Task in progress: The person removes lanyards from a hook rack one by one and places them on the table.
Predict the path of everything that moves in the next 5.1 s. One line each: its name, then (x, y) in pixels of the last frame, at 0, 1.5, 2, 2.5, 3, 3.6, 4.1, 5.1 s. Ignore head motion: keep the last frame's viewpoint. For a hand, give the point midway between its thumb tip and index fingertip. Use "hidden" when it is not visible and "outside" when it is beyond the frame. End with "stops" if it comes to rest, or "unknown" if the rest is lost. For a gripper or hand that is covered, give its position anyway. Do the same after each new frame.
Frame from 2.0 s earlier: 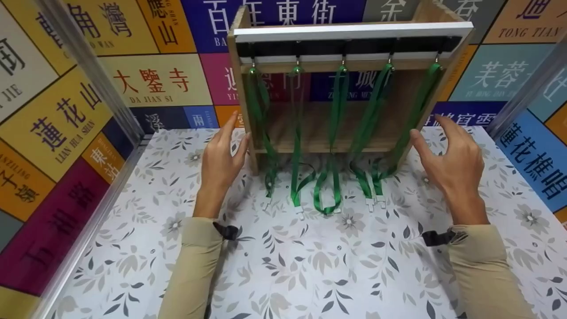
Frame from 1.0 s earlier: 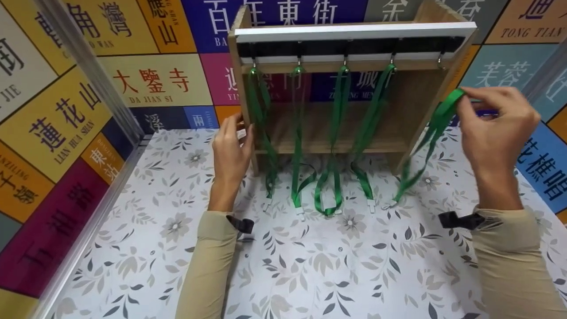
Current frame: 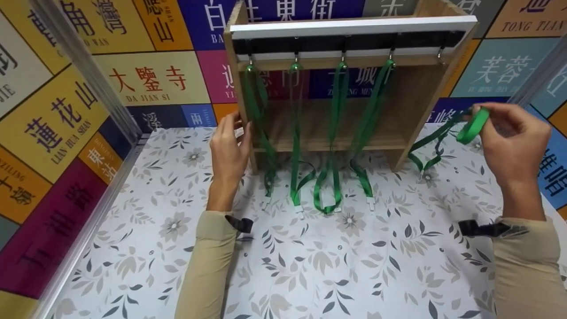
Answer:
green lanyard: (447, 135) (437, 174) (452, 180) stops
green lanyard: (364, 129) (364, 129) (364, 129) (364, 129) (362, 130) (387, 140) (427, 158) (397, 193)
right hand: (483, 104) (438, 167) (437, 148) (394, 122) (373, 110) (420, 93) (460, 102) (414, 175)

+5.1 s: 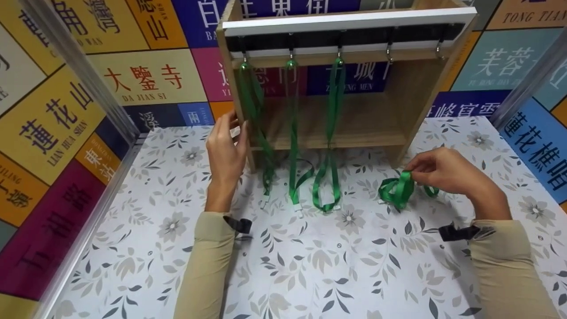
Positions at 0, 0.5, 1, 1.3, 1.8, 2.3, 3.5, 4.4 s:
green lanyard: (330, 138) (330, 138) (330, 138) (330, 138) (330, 138) (330, 138) (332, 133) (363, 133)
left hand: (249, 114) (249, 114) (249, 113) (249, 113) (249, 113) (250, 113) (341, 118) (381, 96)
right hand: (413, 172) (409, 177) (400, 174) (397, 165) (430, 105) (428, 99) (424, 105) (425, 104)

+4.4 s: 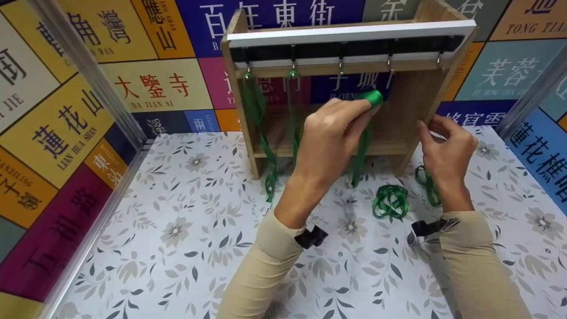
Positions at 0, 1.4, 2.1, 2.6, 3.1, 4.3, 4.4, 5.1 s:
green lanyard: (363, 142) (342, 197) (359, 188) (350, 196) (342, 202) (338, 198) stops
green lanyard: (295, 128) (295, 128) (295, 128) (295, 128) (295, 128) (295, 128) (295, 128) (291, 139)
left hand: (380, 106) (357, 178) (372, 162) (360, 175) (351, 185) (299, 111) (298, 112) (298, 120)

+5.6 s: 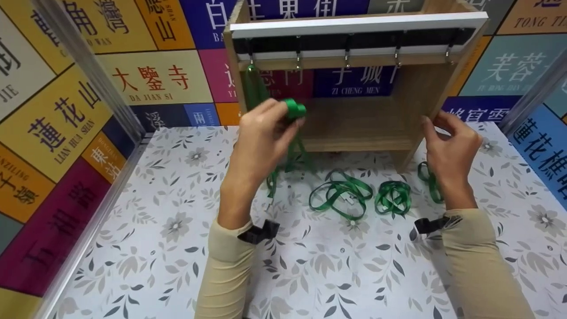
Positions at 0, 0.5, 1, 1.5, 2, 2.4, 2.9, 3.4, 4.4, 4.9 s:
green lanyard: (294, 142) (282, 183) (283, 195) (286, 196) (285, 199) stops
green lanyard: (255, 90) (255, 90) (255, 90) (255, 90) (255, 90) (255, 90) (255, 90) (263, 123) (236, 145) (231, 182)
left hand: (305, 115) (295, 164) (293, 186) (290, 185) (288, 178) (289, 174) (272, 130) (272, 117) (236, 110) (244, 158)

